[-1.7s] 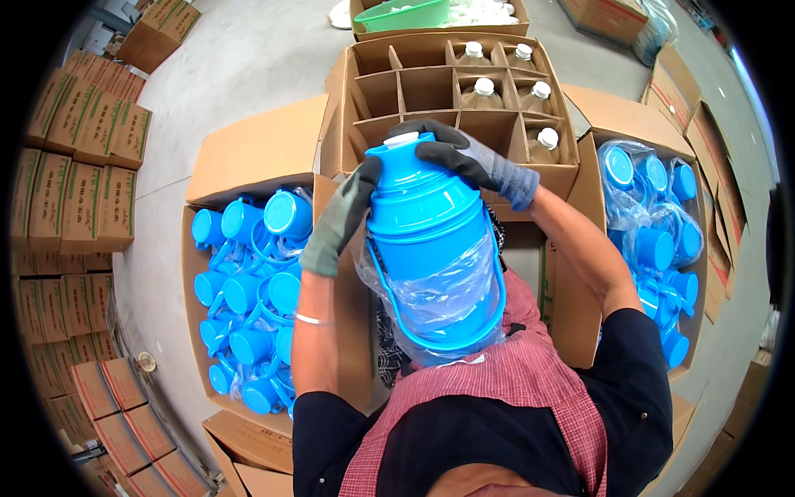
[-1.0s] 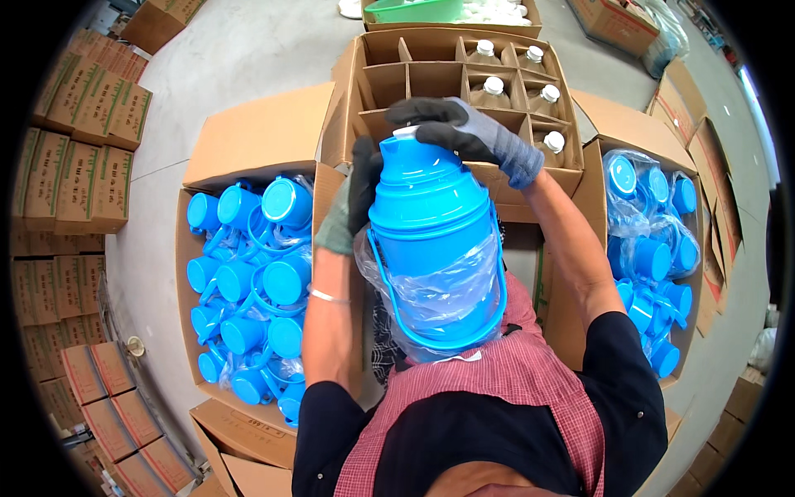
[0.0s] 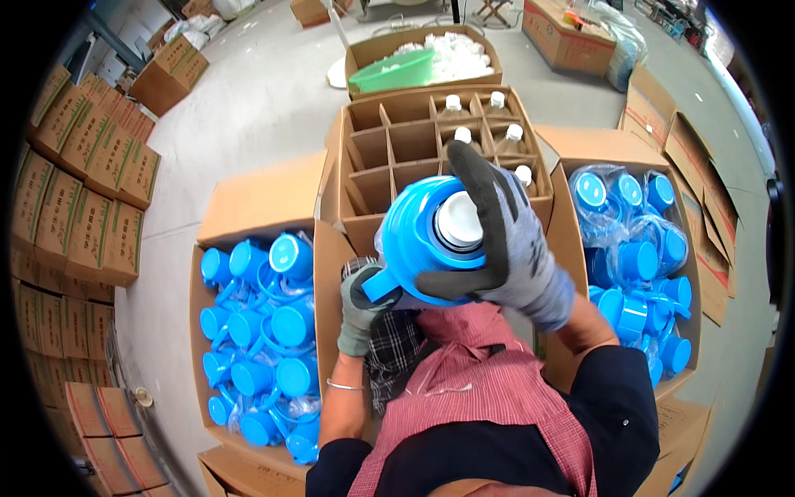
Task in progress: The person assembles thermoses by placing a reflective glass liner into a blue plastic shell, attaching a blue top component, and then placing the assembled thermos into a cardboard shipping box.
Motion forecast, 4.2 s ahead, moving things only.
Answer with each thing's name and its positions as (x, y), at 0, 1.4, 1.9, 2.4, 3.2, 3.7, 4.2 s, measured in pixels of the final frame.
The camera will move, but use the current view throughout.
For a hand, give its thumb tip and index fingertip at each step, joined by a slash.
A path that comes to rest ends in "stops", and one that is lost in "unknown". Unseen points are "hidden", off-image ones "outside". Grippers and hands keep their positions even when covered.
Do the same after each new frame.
blue thermos with white stopper: (435, 246) (411, 315) (428, 307) (436, 309) (428, 288) (456, 334) (487, 279)
left hand: (397, 291)/(382, 270) (375, 327)/(383, 294) (479, 363)/(455, 308) (392, 349)/(373, 304) (332, 266)/(326, 246) (377, 269)/(385, 257) (376, 280)/(353, 244)
right hand: (430, 275)/(456, 154) (413, 203)/(388, 200) (394, 219)/(389, 189) (434, 230)/(390, 195) (539, 279)/(532, 262) (511, 336)/(489, 318) (558, 282)/(555, 251)

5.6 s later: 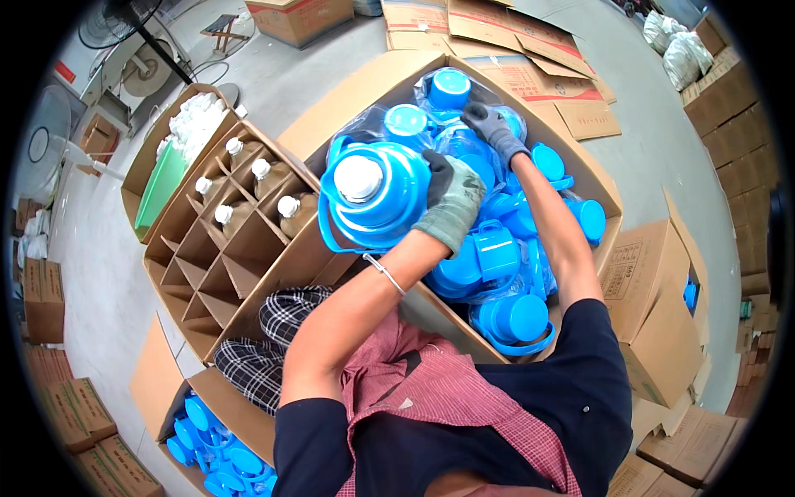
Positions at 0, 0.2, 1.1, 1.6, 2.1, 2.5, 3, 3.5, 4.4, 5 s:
blue thermos with white stopper: (379, 199) (413, 201) (398, 218) (415, 236) (414, 234) (414, 234) (414, 234) (414, 234) (414, 234) hidden
blue thermos shell in plastic bag: (462, 155) (462, 155) (462, 155) (440, 205) (466, 218) (344, 300) (226, 466) (249, 424) (282, 379) (289, 371)
blue thermos shoulder top: hidden hidden hidden hidden hidden hidden (265, 331) (258, 332) (237, 309) (239, 305)
blue thermos cup lid: (476, 171) (476, 171) (476, 171) (460, 187) (483, 145) (389, 197) (208, 317) (206, 316) (412, 219) (423, 214)
left hand: (454, 185)/(449, 178) (484, 217)/(480, 210) (448, 223)/(449, 220) (398, 241)/(398, 212) (352, 266)/(335, 238) (233, 224)/(252, 166) (292, 359)/(304, 345) (172, 291)/(197, 256) (181, 312)/(204, 278) (163, 340)/(170, 313)
right hand: (457, 118)/(463, 109) (445, 149)/(458, 124) (439, 147)/(453, 121) (462, 159)/(460, 138) (487, 104)/(489, 78) unknown

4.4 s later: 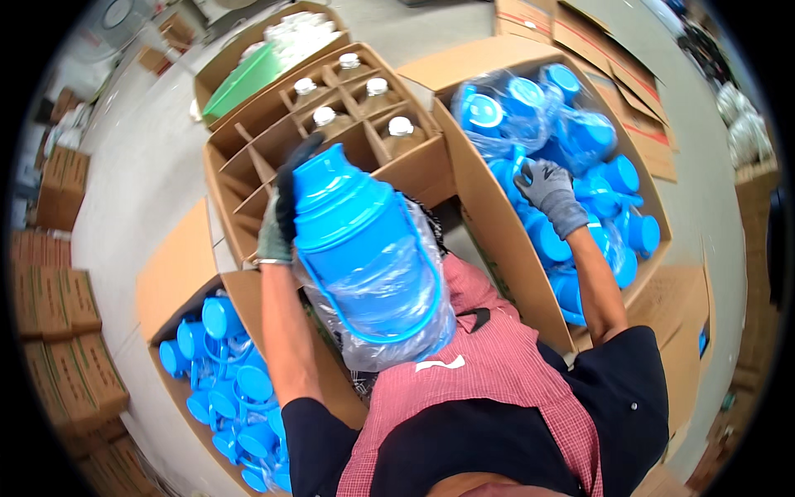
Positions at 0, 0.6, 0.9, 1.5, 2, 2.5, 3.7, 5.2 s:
blue thermos shoulder top: (335, 196) (340, 193) (340, 193) (324, 207) (324, 211) (277, 148) (208, 246) (325, 203)
reflective glass liner with white stopper: (330, 124) (330, 124) (330, 124) (330, 124) (330, 124) (329, 123) (309, 107) (291, 163)
left hand: (284, 169)/(317, 150) (244, 195)/(260, 172) (232, 201)/(245, 176) (297, 183)/(263, 143) (287, 192)/(253, 161) (295, 166)/(219, 127) (175, 269)/(158, 263) (289, 201)/(292, 189)
right hand: (508, 184)/(516, 164) (367, 151)/(356, 115) (353, 159)/(339, 114) (300, 175)/(280, 136) (304, 177)/(291, 127) (327, 133)/(317, 106) (265, 17)/(252, 15) (297, 176)/(297, 149)

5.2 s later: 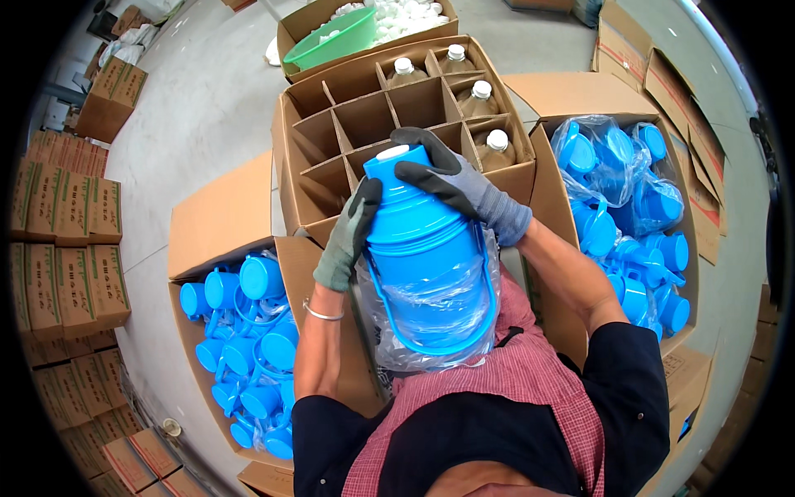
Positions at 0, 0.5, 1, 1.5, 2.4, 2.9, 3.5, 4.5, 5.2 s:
blue thermos shell in plastic bag: (429, 292) (432, 299) (467, 281) (476, 283) (480, 268) (477, 291) (464, 310) (448, 302) (425, 313)
blue thermos shoulder top: (407, 199) (407, 220) (503, 194) (512, 211) (503, 203) (498, 218) (447, 285) hidden hidden
reflective glass liner with white stopper: (395, 157) (386, 163) hidden hidden hidden (508, 167) (447, 237) hidden hidden
left hand: (379, 193)/(377, 176) (376, 191)/(401, 188) (439, 264)/(463, 259) (507, 354)/(510, 313) (500, 330)/(495, 293) (439, 316)/(456, 299) (484, 377)/(513, 367) (333, 292)/(323, 268) (381, 293)/(380, 278)
right hand: (402, 175)/(401, 140) (423, 204)/(414, 123) (469, 154)/(475, 136) (500, 178)/(481, 143) (484, 165)/(480, 146) (486, 180)/(454, 151) (430, 278)/(405, 224) (328, 326)/(293, 308) (502, 328)/(462, 327)

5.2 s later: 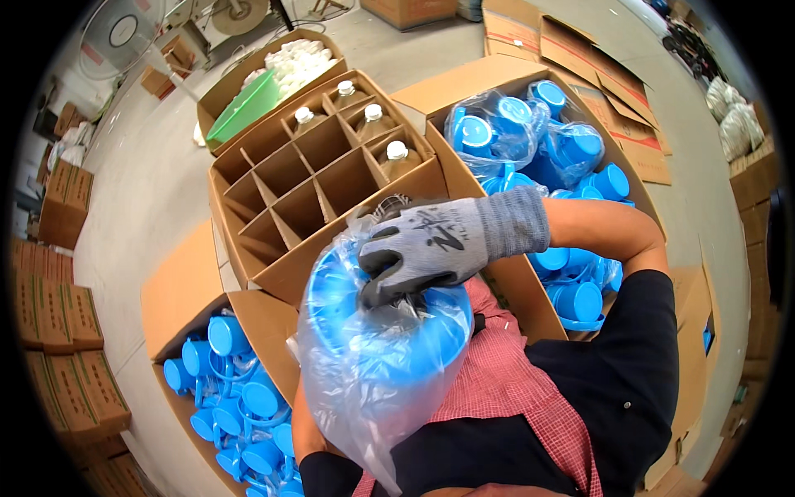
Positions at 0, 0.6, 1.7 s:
blue thermos shell in plastic bag: (385, 329) (416, 304) (506, 177)
left hand: (334, 320)/(331, 307) (339, 330)/(337, 317) (441, 234)/(437, 215)
right hand: (417, 294)/(373, 301) (467, 274)/(445, 237) (625, 162)/(623, 134)

